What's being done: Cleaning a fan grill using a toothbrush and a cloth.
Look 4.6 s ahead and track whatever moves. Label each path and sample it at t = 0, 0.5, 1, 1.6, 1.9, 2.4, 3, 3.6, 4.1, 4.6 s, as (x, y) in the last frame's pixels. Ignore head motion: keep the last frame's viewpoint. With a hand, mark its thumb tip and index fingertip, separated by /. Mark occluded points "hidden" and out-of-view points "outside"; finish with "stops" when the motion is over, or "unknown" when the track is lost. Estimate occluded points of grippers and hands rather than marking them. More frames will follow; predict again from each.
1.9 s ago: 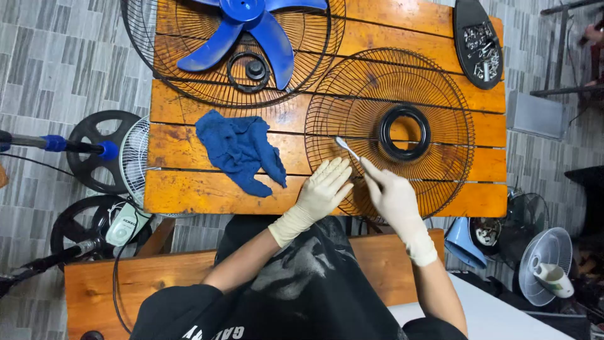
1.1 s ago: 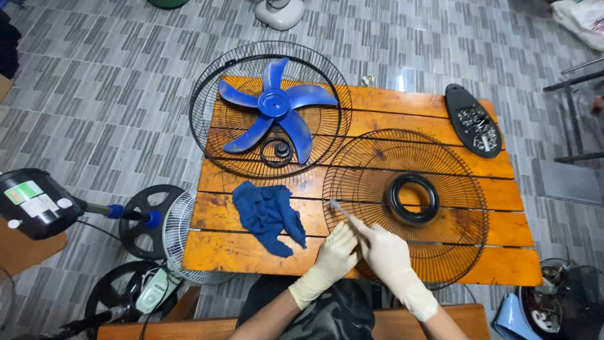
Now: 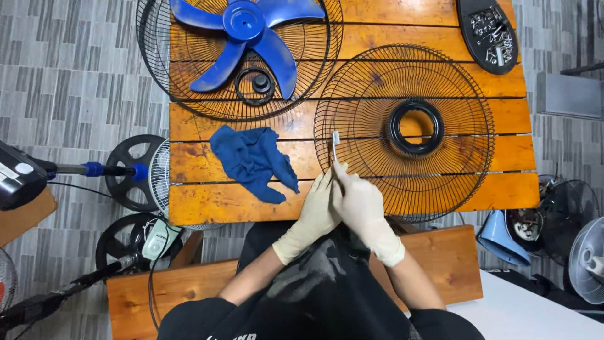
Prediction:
toothbrush: (336, 153) (338, 116) (358, 107) (353, 155) (358, 149) (357, 129) (307, 184) (333, 182) (362, 148) (361, 113)
left hand: (348, 202)/(347, 183) (359, 203)/(353, 180) (357, 203)/(357, 175) (357, 202)/(358, 174) (357, 201)/(358, 173) (357, 202)/(357, 173) (263, 163)/(258, 159) (233, 147)/(239, 147) (362, 190)/(362, 162) (361, 191)/(361, 163)
right hand: (334, 186)/(333, 171) (335, 137)/(337, 118) (366, 130)/(364, 112) (369, 173)/(362, 158) (372, 167)/(368, 154) (369, 148)/(365, 133) (320, 203)/(316, 211) (348, 199)/(340, 200) (375, 172)/(372, 153) (374, 138)/(369, 121)

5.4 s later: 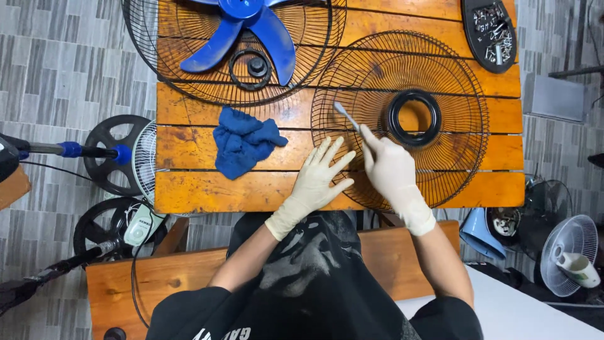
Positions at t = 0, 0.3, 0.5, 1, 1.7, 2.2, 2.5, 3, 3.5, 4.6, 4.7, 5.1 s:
toothbrush: (351, 120) (339, 117) (351, 140) (360, 150) (349, 107) (360, 116) (411, 125) (418, 120) (288, 169) (319, 189) (317, 188) (309, 181)
blue cloth: (244, 142) (244, 142) (244, 142) (244, 142) (244, 142) (244, 142) (244, 142) (244, 142) (241, 133) (311, 153) (306, 158) (301, 164)
left hand: (353, 181)/(355, 152) (351, 180)/(350, 156) (353, 179)/(354, 152) (353, 180)/(352, 153) (354, 179)/(353, 153) (354, 179)/(352, 153) (354, 163)/(341, 128) (361, 212)/(353, 186) (244, 140)/(241, 149) (305, 152)/(307, 125) (308, 156)/(311, 129) (293, 138)/(298, 146)
right hand: (363, 148)/(360, 129) (351, 145)/(348, 124) (365, 166)/(361, 147) (374, 177)/(370, 159) (362, 135)/(357, 116) (369, 143)/(366, 122) (407, 142)/(415, 151) (417, 140)/(422, 130) (292, 187)/(297, 199) (322, 174)/(321, 203) (322, 178)/(325, 206) (312, 185)/(315, 210)

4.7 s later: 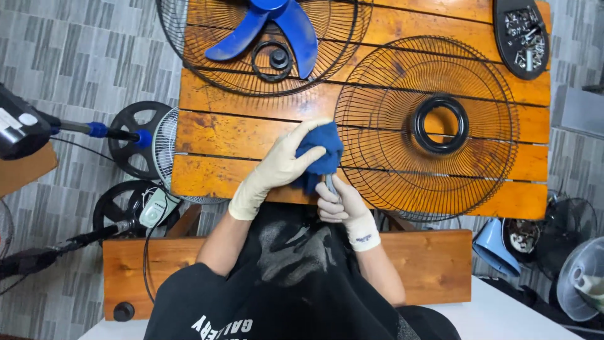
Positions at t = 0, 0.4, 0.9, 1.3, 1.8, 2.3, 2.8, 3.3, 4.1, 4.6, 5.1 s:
toothbrush: (329, 181) (322, 173) (362, 168) (390, 118) (397, 84) (383, 110) (391, 79) (393, 59) (393, 105) (431, 62) (311, 123)
blue cloth: (321, 149) (316, 156) (286, 128) (285, 133) (285, 133) (285, 133) (285, 133) (285, 133) (285, 133) (285, 133) (290, 139)
left hand: (324, 146)/(329, 119) (310, 129)/(314, 138) (282, 113)/(274, 98) (390, 185)/(400, 149) (389, 183)/(399, 149) (391, 183)/(391, 154) (390, 182)/(398, 150) (391, 181)/(398, 149) (389, 182)/(398, 150) (390, 185)/(399, 148) (276, 142)/(270, 139)
right hand: (335, 172)/(336, 199) (324, 178)/(326, 203) (381, 180)/(367, 195) (406, 132)/(400, 117) (409, 103)/(404, 89) (396, 109)/(394, 101) (403, 97)/(398, 82) (403, 77)/(398, 65) (407, 119)/(404, 112) (438, 79)/(435, 70) (297, 146)/(309, 150)

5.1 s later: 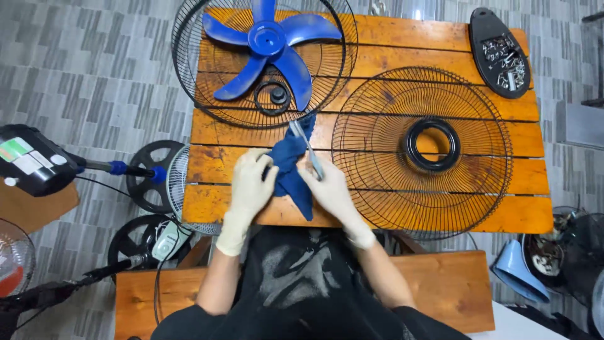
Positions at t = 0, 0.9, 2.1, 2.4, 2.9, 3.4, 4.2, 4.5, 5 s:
toothbrush: (309, 149) (348, 138) (348, 176) (314, 193) (304, 197) (416, 132) (376, 134) (369, 153) (372, 109)
blue cloth: (292, 165) (303, 170) (282, 171) (298, 164) (304, 192) (258, 167) (268, 165) stops
left hand: (278, 168)/(273, 166) (269, 156)/(271, 171) (240, 139)/(264, 147) (289, 167)/(284, 143) (296, 160)/(300, 168) (292, 166)/(297, 143) (382, 213)/(387, 182) stops
right hand: (297, 170)/(308, 173) (333, 155)/(342, 161) (355, 190)/(353, 220) (311, 194)/(313, 227) (308, 199)/(314, 223) (412, 146)/(409, 158) (385, 144)/(400, 147) (381, 159)/(396, 163) (380, 115)/(398, 121)

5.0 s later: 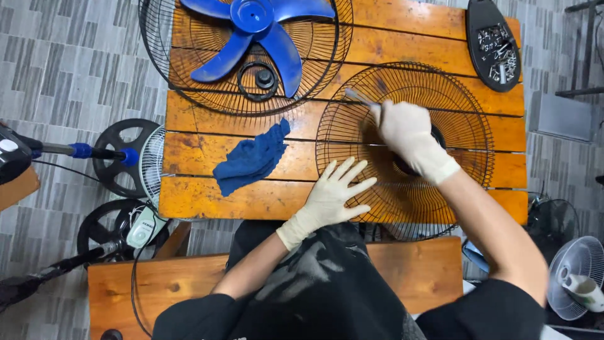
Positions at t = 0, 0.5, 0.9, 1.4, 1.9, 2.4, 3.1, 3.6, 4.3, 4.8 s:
toothbrush: (364, 101) (360, 116) (385, 111) (378, 126) (375, 131) (387, 103) (367, 97) (376, 121) (319, 180) (338, 153)
blue cloth: (252, 159) (252, 159) (252, 159) (252, 159) (252, 159) (252, 159) (252, 159) (252, 159) (255, 158) (273, 174)
left hand: (372, 209)/(377, 179) (371, 208)/(376, 177) (372, 207)/(377, 177) (371, 207)/(377, 178) (372, 206)/(378, 177) (371, 207)/(378, 178) (372, 205)/(378, 177) (370, 205)/(377, 176) (241, 180)/(233, 165) (263, 175)/(240, 137)
right hand: (373, 109)/(391, 115) (375, 121)/(392, 128) (391, 124)/(407, 130) (393, 136)/(404, 143) (382, 142)/(396, 153) (393, 113)/(407, 125) (376, 107)/(390, 119) (382, 132)/(394, 143) (327, 196)/(326, 200) (294, 172)/(322, 187)

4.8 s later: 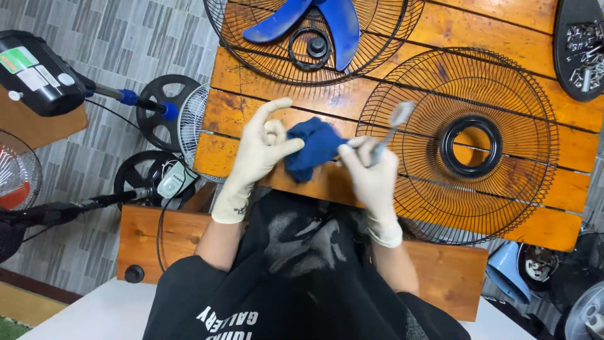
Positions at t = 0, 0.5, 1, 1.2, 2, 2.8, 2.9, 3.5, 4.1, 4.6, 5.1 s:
toothbrush: (389, 135) (454, 111) (327, 180) (330, 180) (369, 173) (451, 72) (453, 71) (454, 104) (425, 112) (419, 90) (479, 60)
blue cloth: (312, 146) (332, 137) (324, 134) (328, 134) (308, 125) stops
left hand: (304, 144)/(288, 101) (318, 149)/(310, 160) (324, 172)/(336, 145) (331, 160)/(331, 137) (290, 115)/(266, 86) (406, 181)/(421, 156) stops
right hand: (337, 147)/(364, 168) (393, 106)/(399, 145) (335, 183)/(322, 192) (336, 181)/(328, 195) (377, 187)/(374, 181) (460, 95)/(465, 90) (456, 92)/(459, 85) (467, 126)/(465, 101) (434, 141)/(427, 118) (427, 118)/(422, 93) (479, 83)/(482, 63)

